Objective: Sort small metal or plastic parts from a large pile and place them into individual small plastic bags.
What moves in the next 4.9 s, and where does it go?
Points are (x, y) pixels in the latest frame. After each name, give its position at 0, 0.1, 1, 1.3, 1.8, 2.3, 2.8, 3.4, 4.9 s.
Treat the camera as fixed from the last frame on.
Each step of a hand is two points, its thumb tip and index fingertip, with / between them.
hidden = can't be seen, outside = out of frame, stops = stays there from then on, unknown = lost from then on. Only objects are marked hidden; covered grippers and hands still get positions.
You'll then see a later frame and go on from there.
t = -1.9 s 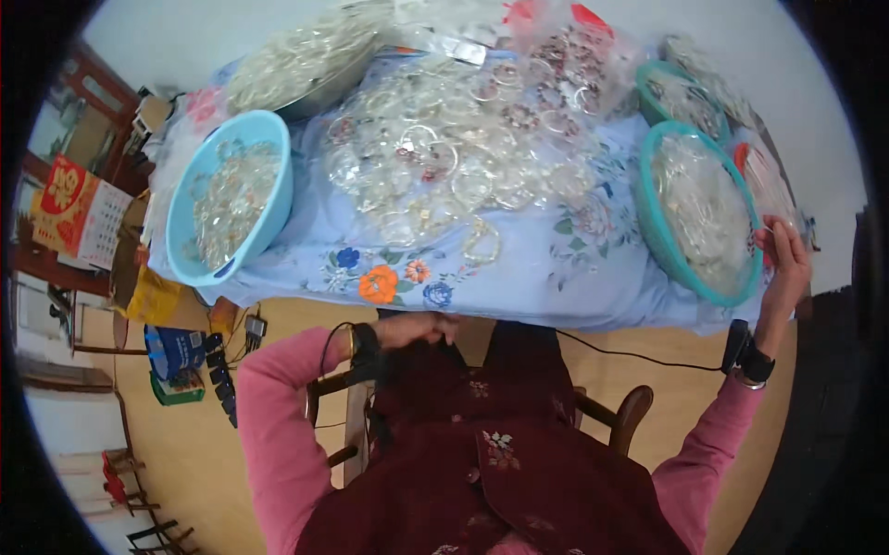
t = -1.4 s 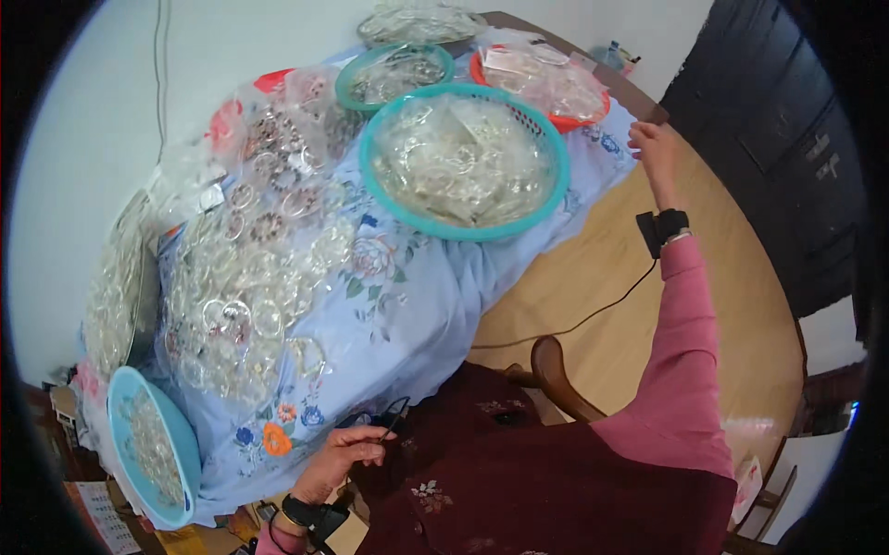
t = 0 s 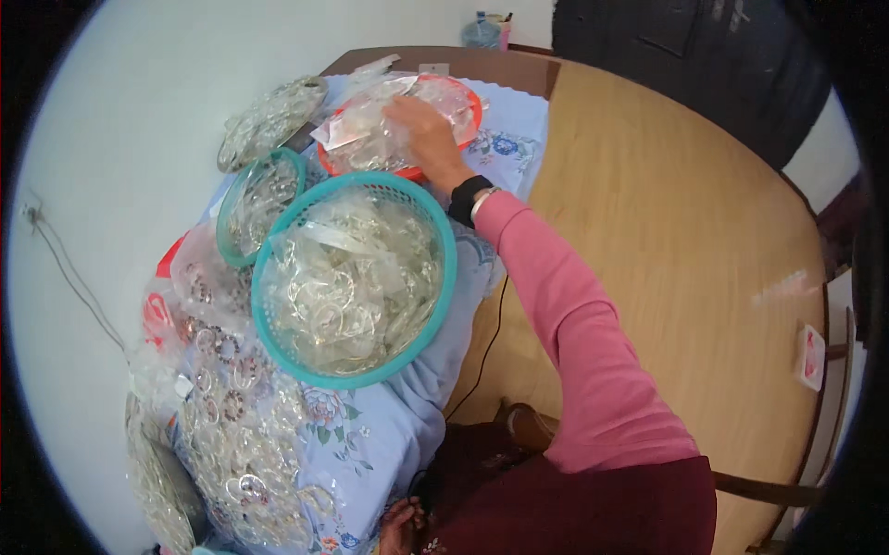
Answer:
bagged pale pink bracelet: hidden hidden hidden hidden hidden hidden hidden (526, 89) (421, 151)
left hand: (410, 510)/(413, 500) (409, 508)/(413, 499) (420, 497)/(424, 487) (418, 499)/(421, 490) (391, 524)/(398, 524) (413, 508)/(419, 505) (413, 507)/(417, 504) (419, 511)/(422, 506) (413, 506)/(414, 498)
right hand: (414, 120)/(398, 107) (426, 95)/(416, 80) (192, 274)/(178, 237) (317, 67)/(321, 50) (464, 104)/(466, 94) (481, 105)/(484, 105) (480, 120)/(479, 111) (529, 94)/(530, 86) (437, 156)/(423, 142)

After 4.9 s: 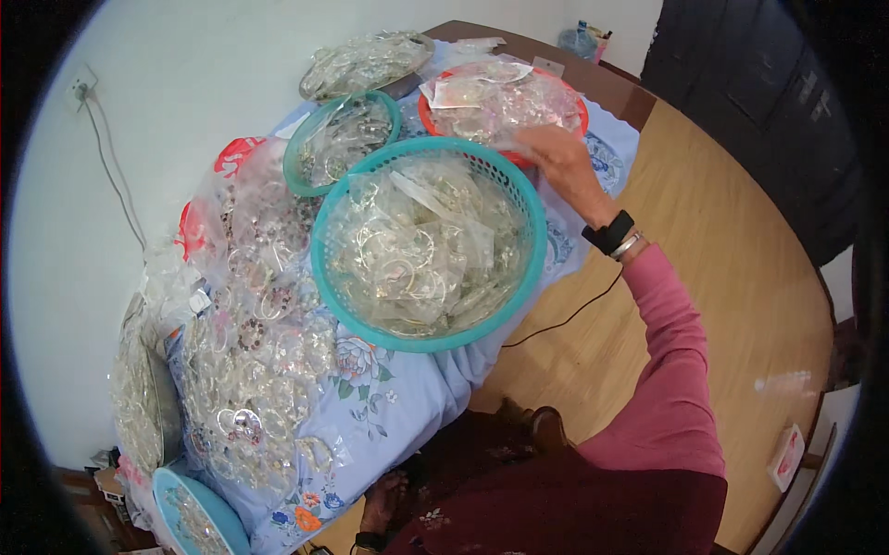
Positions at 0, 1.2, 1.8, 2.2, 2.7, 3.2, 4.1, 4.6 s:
clear plastic bag with red handles: (247, 205) (247, 205) (247, 205) (247, 205) (247, 205) (247, 205) (247, 205) (229, 229)
bagged pale pink bracelet: (518, 140) (504, 128) hidden hidden hidden hidden hidden hidden
bagged silver bangle with dark beads: hidden hidden hidden hidden hidden (238, 376) (252, 258) hidden
left hand: (397, 482)/(399, 474) (396, 478)/(397, 473) (414, 476)/(405, 465) (323, 473)/(319, 466) (245, 399)/(235, 383) (221, 383)/(216, 370) (234, 384)/(235, 373) (234, 386)/(236, 375)
right hand: (531, 149)/(522, 132) (512, 124)/(504, 116) (506, 110)/(485, 91) (512, 62)/(504, 35) (290, 388)/(271, 366) (241, 365)/(243, 360) (247, 246)/(251, 240) (218, 275)/(216, 269)

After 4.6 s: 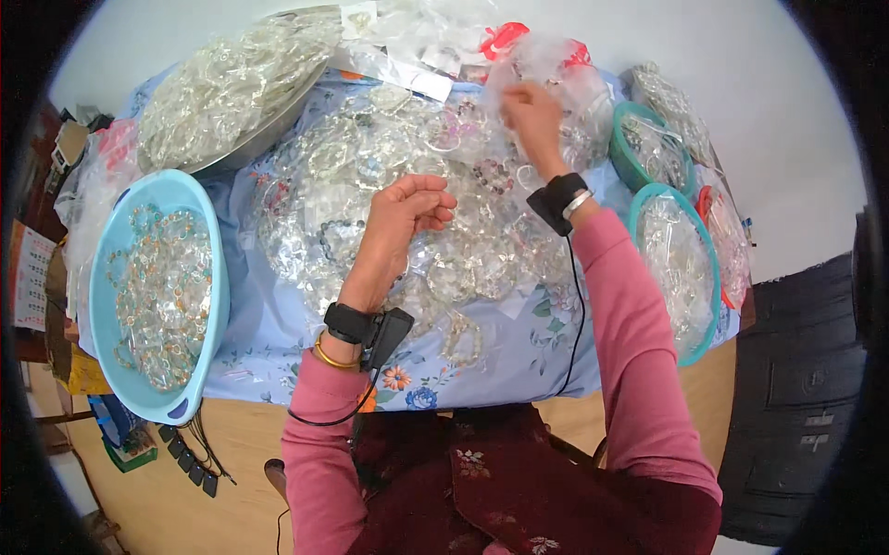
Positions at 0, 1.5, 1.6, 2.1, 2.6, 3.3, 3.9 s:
bagged silver bracelet: hidden hidden hidden hidden hidden (448, 287) (471, 294)
left hand: (435, 194)/(443, 186) (415, 183)/(421, 174) (411, 188)/(416, 176) (472, 306)/(485, 279) (412, 318)/(431, 290) (428, 270)/(434, 234) (448, 292)/(443, 271)
right hand: (505, 100)/(503, 94) (756, 280)/(763, 273) (751, 275)/(757, 267) (630, 346)/(630, 325) (555, 290)/(559, 268) (488, 270)/(475, 255) (503, 297)/(494, 277)

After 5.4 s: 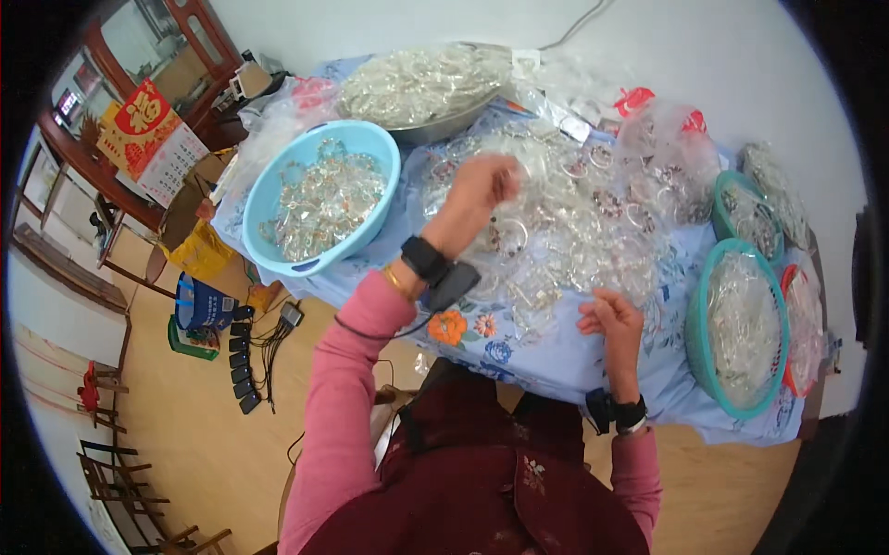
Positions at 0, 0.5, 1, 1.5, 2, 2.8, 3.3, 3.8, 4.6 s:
bagged dark red bead bracelet: (606, 205) (606, 205) (606, 205) (606, 205) (606, 205) (606, 197) (606, 192) (643, 276) (663, 192)
left hand: (515, 162)/(514, 172) (526, 194)/(532, 190) (475, 194)/(477, 192) (466, 188)/(469, 181) (613, 254)/(616, 237) (611, 221)/(612, 196) (604, 198)/(598, 187) (634, 259)/(633, 265) (660, 179)/(658, 185)
right hand: (600, 302)/(595, 292) (602, 339)/(600, 325) (600, 338)/(600, 324) (602, 339)/(601, 328) (594, 338)/(590, 328) (592, 337)/(588, 326) (592, 337)/(587, 325) (658, 310)/(651, 296) (635, 340)/(631, 333)

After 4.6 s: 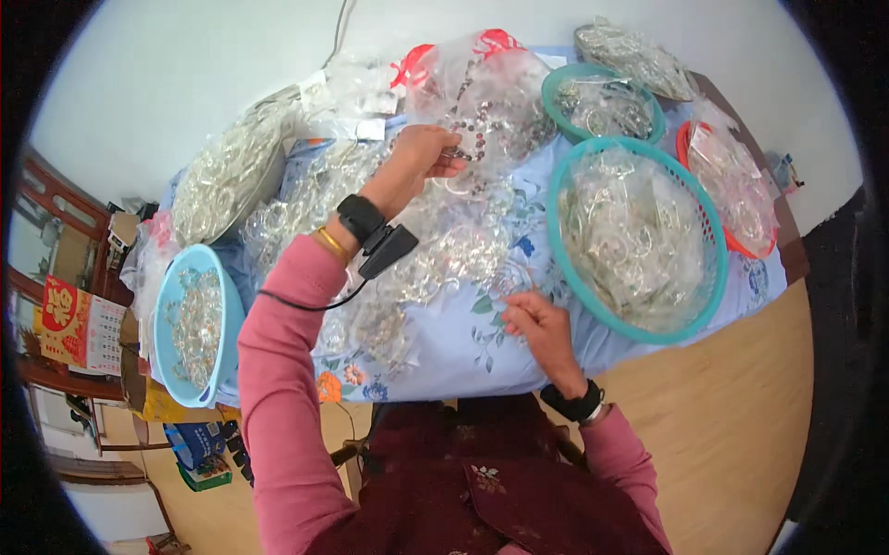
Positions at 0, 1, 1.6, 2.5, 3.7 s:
left hand: (456, 134)/(459, 139) (567, 115)/(565, 97) (454, 155)/(452, 143) (388, 184)/(393, 172) (455, 163)/(453, 152)

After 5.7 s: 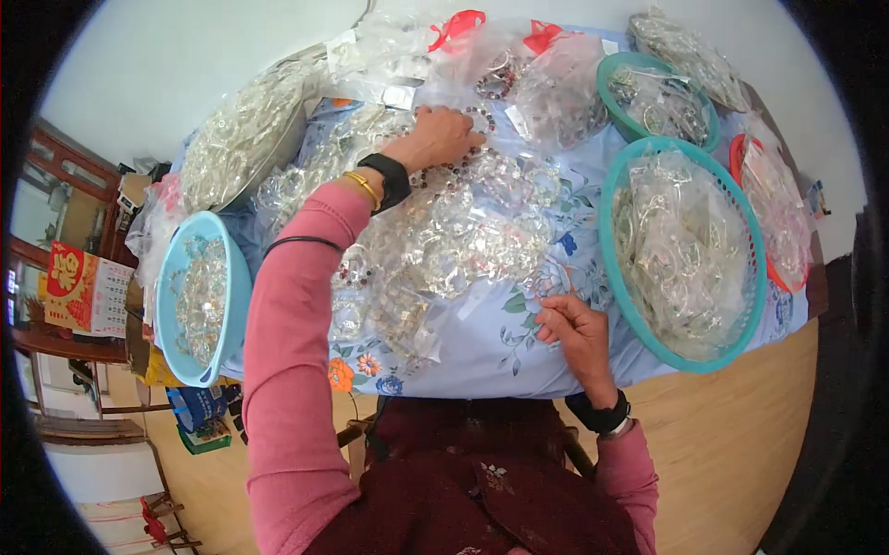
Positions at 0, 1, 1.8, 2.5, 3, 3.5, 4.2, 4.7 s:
bagged bangle with purple beads: hidden hidden (415, 133) (505, 323) (473, 151) stops
left hand: (472, 146)/(461, 138) (447, 143)/(449, 127) (396, 119)/(395, 125) (491, 274)/(488, 280) (454, 112)/(462, 112) (415, 207)/(420, 196) (482, 177)/(482, 167) (456, 151)/(460, 149)
right hand: (548, 312)/(542, 306) (550, 313)/(544, 306) (559, 305)/(551, 297) (548, 284)/(537, 276) (538, 307)/(534, 295) stops

